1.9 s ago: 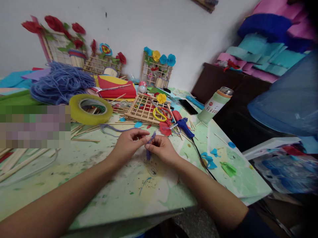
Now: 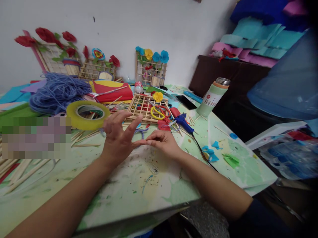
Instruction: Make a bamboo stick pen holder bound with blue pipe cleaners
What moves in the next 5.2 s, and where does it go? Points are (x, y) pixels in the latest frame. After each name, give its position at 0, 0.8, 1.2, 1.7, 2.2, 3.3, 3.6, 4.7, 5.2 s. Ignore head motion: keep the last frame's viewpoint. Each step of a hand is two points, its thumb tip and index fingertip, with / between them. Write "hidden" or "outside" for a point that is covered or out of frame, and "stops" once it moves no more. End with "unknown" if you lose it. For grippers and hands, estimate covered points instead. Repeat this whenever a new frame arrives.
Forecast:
blue braided cord: (141, 132) (141, 132) (141, 132) (141, 132) (141, 132) (141, 132) (141, 132) (135, 118) (134, 113)
short blue yarn strand: (109, 131) (109, 131) (109, 131) (109, 131) (109, 131) (109, 131) (137, 131) (159, 140) (159, 140)
left hand: (146, 140)/(141, 118) (131, 119)/(143, 121) (130, 118)/(145, 122) (130, 119)/(144, 122) (141, 128)/(142, 126) (147, 140)/(150, 141) (144, 139)/(140, 131) (135, 127)/(133, 129) (142, 128)/(139, 129)
right hand: (145, 142)/(146, 142) (155, 129)/(156, 133) (153, 132)/(152, 133) (153, 132)/(154, 134) (173, 120)/(172, 124) (185, 121)/(188, 119) (150, 131)/(149, 134) (171, 118)/(168, 124) (147, 124)/(144, 131)

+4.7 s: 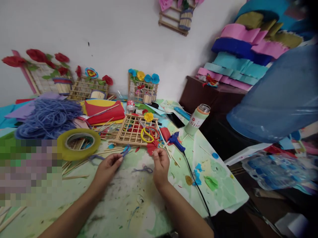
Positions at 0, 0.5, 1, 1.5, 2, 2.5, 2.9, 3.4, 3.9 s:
blue braided cord: (123, 153) (123, 158) (143, 158) (147, 162) (116, 179) (118, 175) (123, 174) (120, 194) (140, 165)
left hand: (124, 157)/(122, 157) (129, 164)/(127, 162) (134, 173)/(137, 163) (116, 157)/(128, 159) (118, 158)/(120, 151) (115, 154)/(114, 148) (109, 152)/(108, 148) (120, 159)/(121, 147) (139, 180)/(142, 181)
right hand: (156, 152)/(154, 155) (134, 161)/(131, 165) (157, 139)/(156, 144) (149, 141)/(149, 148) (114, 176)/(110, 177) (108, 192)/(115, 178) (126, 182)/(123, 185) (137, 154)/(139, 147) (144, 151)/(141, 154)

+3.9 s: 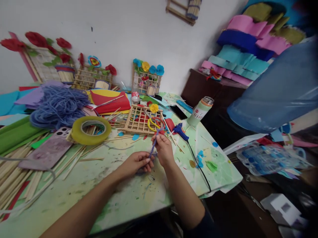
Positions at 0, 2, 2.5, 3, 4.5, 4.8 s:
blue braided cord: (153, 149) (135, 174) stops
bamboo stick holder piece: hidden hidden (75, 136) (88, 120) hidden (121, 133)
yellow tape roll: (91, 130) (91, 130) (96, 130) (106, 129) (106, 134) (106, 134)
left hand: (153, 161)/(154, 162) (74, 136)/(71, 136) (78, 130)/(81, 129) (94, 126)/(81, 114) unknown
right hand: (156, 137)/(153, 140) (143, 148)/(145, 151) (146, 145)/(147, 148) (147, 145)/(148, 147) (143, 133)/(142, 135) (131, 141)/(132, 144)

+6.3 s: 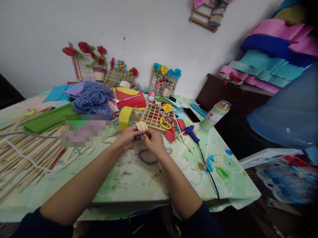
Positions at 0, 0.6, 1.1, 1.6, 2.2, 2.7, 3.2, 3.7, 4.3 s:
blue braided cord: (146, 160) (146, 159) (147, 159) (147, 160) (150, 160) (154, 156) (157, 156) (153, 155) (153, 154)
bamboo stick holder piece: (142, 127) (143, 127) (143, 127) (143, 128) (145, 128) (144, 125) (141, 126) (141, 127) (150, 125)
left hand: (147, 131)/(146, 129) (147, 134)/(148, 129) (145, 137)/(147, 129) (145, 138)/(147, 129) (145, 137)/(147, 128) (138, 133)/(142, 123) (134, 136)/(140, 120) (135, 133)/(138, 125) (144, 132)/(145, 129)
right hand: (145, 135)/(141, 133) (145, 135)/(143, 135) (146, 135)/(144, 135) (147, 135)/(146, 136) (149, 133)/(149, 133) (152, 127)/(152, 129) (152, 127)/(153, 135) (155, 128)/(152, 135) (158, 122)/(159, 132)

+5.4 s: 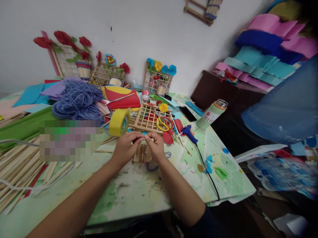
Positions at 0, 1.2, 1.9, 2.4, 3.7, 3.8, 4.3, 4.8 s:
left hand: (143, 138)/(145, 138) (141, 137)/(143, 135) (138, 135)/(139, 135) (145, 139)/(147, 137) (135, 129)/(142, 129) (135, 130)/(143, 129) (141, 133)/(146, 133) (145, 136)/(148, 136)
right hand: (145, 135)/(146, 141) (145, 136)/(139, 137) (144, 136)/(140, 137) (146, 134)/(145, 136) (149, 134)/(147, 134) (147, 134)/(145, 136) (153, 132)/(150, 138) (144, 138)/(141, 138)

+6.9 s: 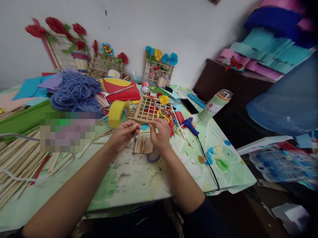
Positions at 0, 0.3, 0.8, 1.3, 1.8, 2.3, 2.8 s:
left hand: (138, 126)/(140, 127) (142, 129)/(140, 132) (145, 128)/(143, 133) (118, 120)/(141, 139) (136, 131)/(145, 142) (143, 130)/(143, 134) (138, 141)/(142, 142)
right hand: (151, 124)/(148, 125) (144, 129)/(140, 128) (145, 129)/(142, 130) (150, 130)/(148, 132) (139, 133)/(135, 132) (148, 128)/(146, 130) (148, 129)/(148, 131)

